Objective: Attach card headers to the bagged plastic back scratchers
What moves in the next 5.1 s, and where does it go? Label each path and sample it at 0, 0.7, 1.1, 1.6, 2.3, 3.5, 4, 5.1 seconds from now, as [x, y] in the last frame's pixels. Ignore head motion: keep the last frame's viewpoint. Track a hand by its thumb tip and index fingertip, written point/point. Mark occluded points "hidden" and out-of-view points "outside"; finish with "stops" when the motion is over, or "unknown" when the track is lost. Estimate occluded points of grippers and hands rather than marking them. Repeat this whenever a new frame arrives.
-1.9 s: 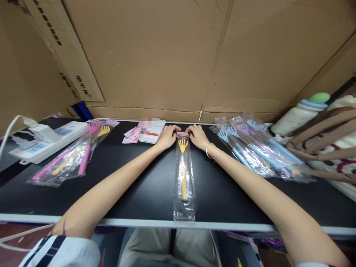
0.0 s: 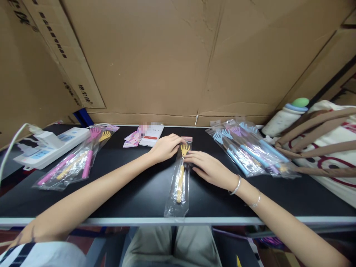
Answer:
bagged yellow back scratcher with pink header: [181, 175] [185, 179] [159, 174] [102, 148] [109, 148] stops
bagged blue back scratcher: [231, 153] [231, 153] [231, 153] [231, 153] [231, 153] [231, 153] [215, 156] [183, 156]
left hand: [178, 145]/[185, 145] [184, 172]/[189, 176] [159, 170]/[163, 174] [96, 145]/[107, 145] [96, 139]/[107, 138] [178, 155]/[184, 155] [179, 155]/[184, 154] [180, 153]/[186, 148]
right hand: [194, 168]/[182, 162] [206, 168]/[197, 161] [207, 169]/[197, 159] [207, 170]/[199, 161] [207, 170]/[199, 163] [234, 147]/[229, 141] [214, 156]/[208, 149] [190, 148]/[187, 142]

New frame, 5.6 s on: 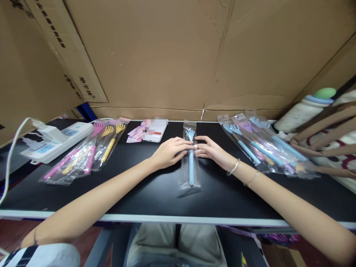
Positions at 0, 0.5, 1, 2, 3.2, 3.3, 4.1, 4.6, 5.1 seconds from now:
bagged blue back scratcher: [191, 156] [189, 163] [191, 165] [193, 167] stops
pink and white header card: hidden hidden hidden hidden [133, 136] [133, 135] [129, 130] [155, 121] [192, 129]
left hand: [187, 151]/[195, 149] [188, 157]/[195, 158] [188, 158]/[196, 159] [188, 156]/[196, 158] [140, 131]/[135, 128] [141, 131]/[135, 128] [132, 125]/[128, 125] [157, 117]/[154, 118] [190, 132]/[191, 134]
right hand: [196, 145]/[195, 139] [199, 148]/[197, 147] [196, 141]/[193, 141] [192, 136]/[187, 132] [192, 136]/[188, 132] [192, 136]/[188, 132] [192, 136]/[188, 132] [192, 136]/[188, 132] [197, 131]/[191, 131]

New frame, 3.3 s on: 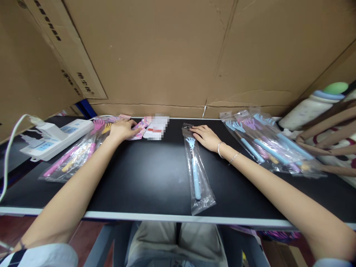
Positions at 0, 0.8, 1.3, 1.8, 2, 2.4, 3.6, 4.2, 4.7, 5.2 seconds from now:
bagged blue back scratcher: [195, 167] [195, 167] [194, 167] [194, 167] [194, 168] [194, 169] [183, 170] stops
pink and white header card: [133, 133] [129, 127] [155, 119] [193, 126] [195, 128] [195, 131] [192, 133] [191, 132] [193, 131] [193, 130]
left hand: [141, 128]/[136, 125] [132, 122]/[128, 122] [157, 113]/[155, 115] [192, 130]/[193, 131] [190, 134]/[193, 134] [189, 136]/[193, 136] [184, 134]/[185, 133] stops
right hand: [194, 134]/[189, 130] [193, 134]/[189, 130] [194, 134]/[189, 130] [199, 129]/[193, 128] [200, 127]/[196, 128] [197, 130]/[196, 130] [194, 134]/[194, 136] [191, 131]/[191, 129] [192, 132]/[194, 129] [192, 131]/[194, 128]

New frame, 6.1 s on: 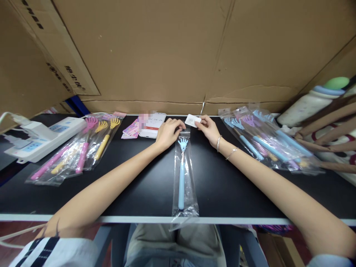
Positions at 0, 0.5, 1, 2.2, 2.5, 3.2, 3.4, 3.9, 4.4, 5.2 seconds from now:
pink and white header card: [193, 121] [190, 123] [189, 124] [188, 126] [187, 126] [185, 128] [185, 128] [184, 128] stops
left hand: [180, 129]/[184, 129] [181, 128]/[184, 129] [181, 128]/[184, 128] [182, 128]/[183, 128] [181, 127]/[183, 128] [183, 127]/[184, 125] [183, 126]/[184, 121] stops
right hand: [194, 122]/[198, 121] [194, 122]/[195, 124] [193, 124]/[192, 123] [192, 125]/[195, 125] [192, 124]/[195, 125] [190, 127]/[193, 127] [190, 126]/[192, 126] [189, 126]/[192, 124] [189, 127]/[190, 128] [188, 125]/[189, 128]

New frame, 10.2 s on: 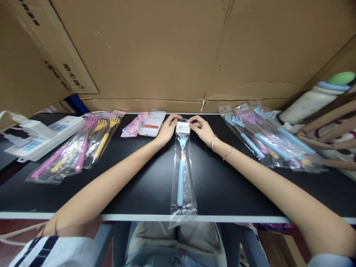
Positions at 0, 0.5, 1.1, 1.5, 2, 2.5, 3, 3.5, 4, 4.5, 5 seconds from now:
left hand: [177, 120]/[181, 119] [177, 120]/[181, 118] [176, 122]/[181, 119] [177, 121]/[181, 120] [179, 123]/[181, 119] [178, 122]/[181, 119] [181, 125]/[181, 120] [181, 125]/[181, 120] [182, 127]/[184, 123] [182, 126]/[184, 123] [184, 124]/[183, 124]

